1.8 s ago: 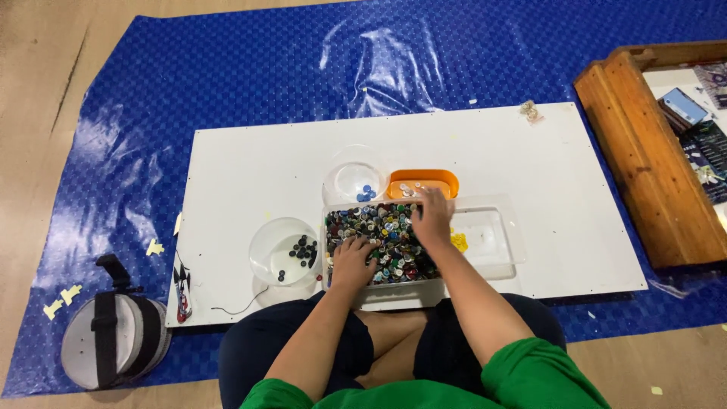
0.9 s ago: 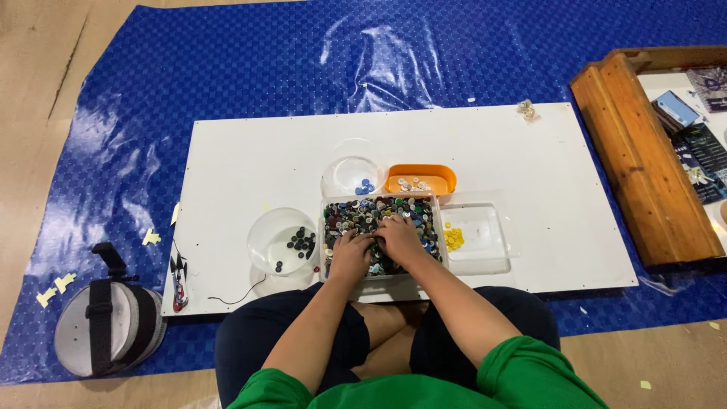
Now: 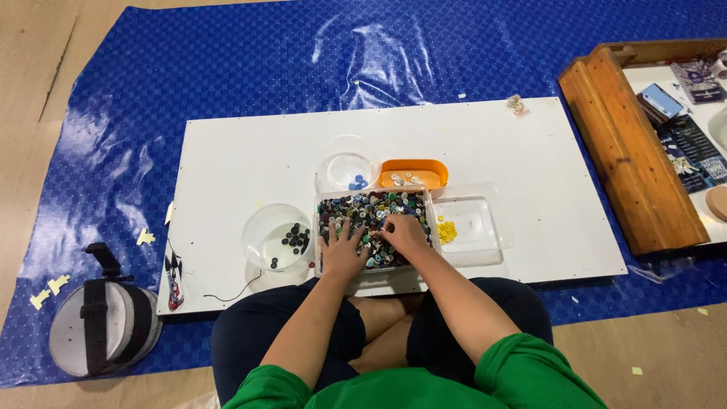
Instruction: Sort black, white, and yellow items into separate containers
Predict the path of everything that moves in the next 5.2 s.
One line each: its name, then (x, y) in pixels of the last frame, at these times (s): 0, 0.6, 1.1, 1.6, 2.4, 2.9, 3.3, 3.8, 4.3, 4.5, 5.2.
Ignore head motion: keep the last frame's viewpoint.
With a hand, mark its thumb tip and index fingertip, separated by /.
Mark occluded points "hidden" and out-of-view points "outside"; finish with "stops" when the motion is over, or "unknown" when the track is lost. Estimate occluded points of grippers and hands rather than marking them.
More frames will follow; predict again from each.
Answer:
white button: hidden (386, 221) (381, 217) (395, 214) (410, 192) (410, 178) hidden hidden hidden hidden hidden
right hand: (382, 230)/(386, 234) (387, 220)/(386, 220) (386, 219)/(382, 220) (396, 211)/(393, 209) (409, 192)/(409, 188) (410, 185)/(416, 174) (412, 189)/(410, 185) (366, 237)/(371, 219) (385, 241)/(374, 229) (375, 249)/(372, 231) (370, 247)/(370, 229)

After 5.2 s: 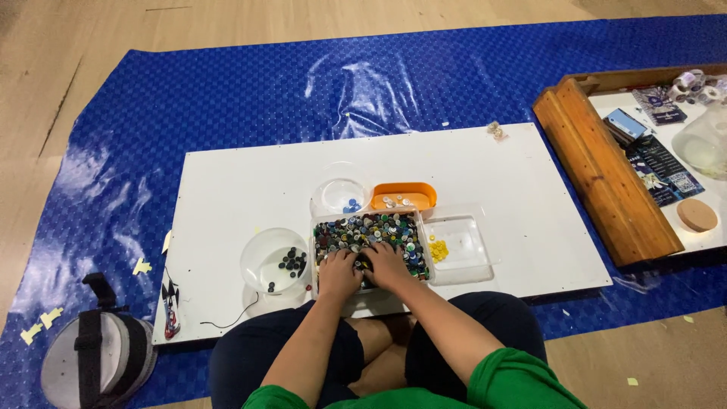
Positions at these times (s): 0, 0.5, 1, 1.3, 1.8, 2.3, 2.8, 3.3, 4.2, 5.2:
right hand: (364, 269)/(363, 251) (380, 256)/(374, 250) (392, 271)/(373, 248) (381, 268)/(373, 251) (383, 252)/(375, 248) (372, 257)/(375, 236) (386, 256)/(381, 248) (380, 241)/(378, 236) (386, 240)/(382, 236) (393, 243)/(384, 239)

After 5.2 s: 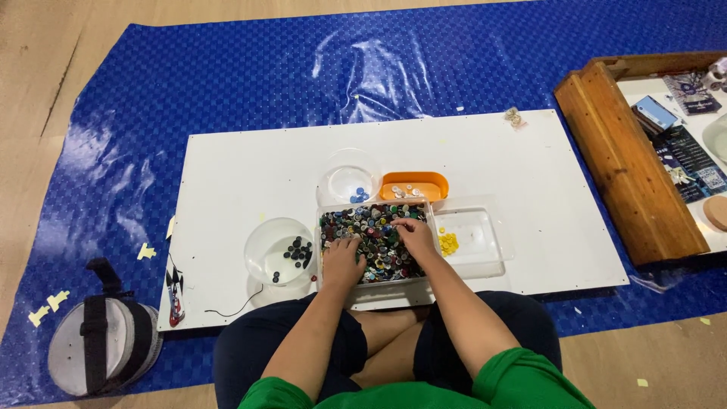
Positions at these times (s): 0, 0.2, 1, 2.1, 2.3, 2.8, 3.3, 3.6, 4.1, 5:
white button: (395, 225) (395, 225) (414, 186) hidden hidden hidden hidden hidden hidden hidden
right hand: (399, 229)/(391, 224) (396, 228)/(391, 221) (414, 187)/(410, 183) (385, 246)/(378, 229) (389, 251)/(389, 228) (393, 256)/(393, 226) (398, 238)/(390, 225) (400, 232)/(390, 224) (384, 250)/(381, 235) (393, 243)/(392, 236)

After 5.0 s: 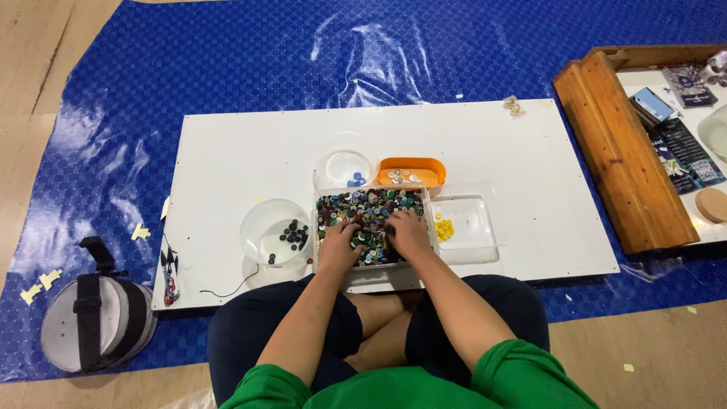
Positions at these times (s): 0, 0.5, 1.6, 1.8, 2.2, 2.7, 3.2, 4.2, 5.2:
yellow button: hidden hidden hidden hidden hidden hidden hidden (356, 232) (450, 230)
left hand: (361, 246)/(358, 227) (352, 238)/(355, 226) (347, 237)/(353, 227) (350, 236)/(349, 223) (361, 253)/(346, 221) (343, 244)/(343, 225) (345, 239)/(347, 223) (353, 238)/(351, 234) (354, 234)/(355, 235)
right hand: (389, 232)/(388, 225) (381, 239)/(379, 217) (381, 223)/(375, 211) (386, 218)/(378, 209) (380, 225)/(378, 208) (381, 229)/(375, 223) (359, 240)/(353, 226) (361, 231)/(360, 231) (450, 234)/(451, 238)

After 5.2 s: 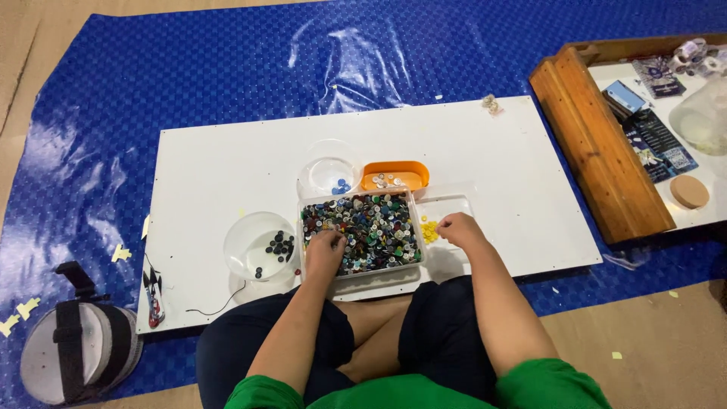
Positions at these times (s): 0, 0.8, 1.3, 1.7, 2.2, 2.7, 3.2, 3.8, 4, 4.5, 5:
right hand: (437, 232)/(438, 235) (437, 226)/(442, 227) (436, 220)/(441, 222) (393, 225)/(393, 227) (351, 255)/(345, 238) (351, 249)/(350, 239) (351, 251)/(349, 237) (362, 229)/(364, 224) (372, 222)/(372, 217) (375, 225)/(377, 221) (374, 233)/(377, 234)

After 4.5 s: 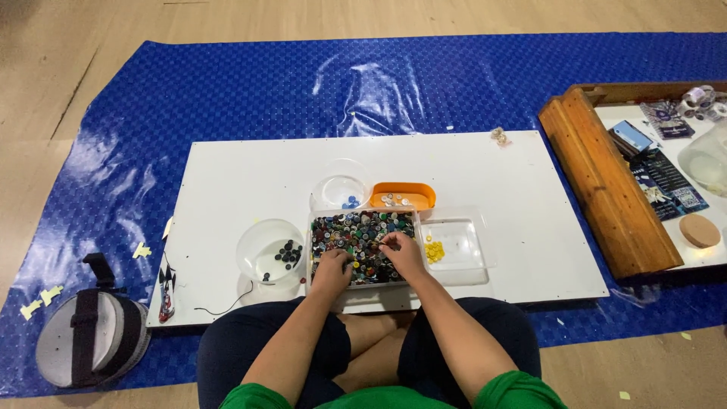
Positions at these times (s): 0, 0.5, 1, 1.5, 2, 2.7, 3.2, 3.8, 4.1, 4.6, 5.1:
yellow button: hidden hidden hidden (419, 234) (438, 233) (451, 232) stops
left hand: (351, 266)/(353, 259) (355, 267)/(350, 254) (356, 265)/(351, 254) (349, 260)/(344, 252) (347, 259)/(348, 250) (361, 265)/(345, 233) (361, 272)/(355, 241) (354, 265)/(356, 256) (348, 257)/(354, 252) (352, 257)/(356, 250) (362, 268)/(348, 242)
right hand: (382, 246)/(383, 242) (381, 253)/(383, 255) (387, 249)/(389, 251) (406, 235)/(409, 235) (439, 234)/(439, 227) (387, 248)/(399, 227) (366, 271)/(363, 240) (380, 259)/(372, 251) (388, 246)/(379, 238) (367, 273)/(360, 258) (379, 259)/(376, 241)

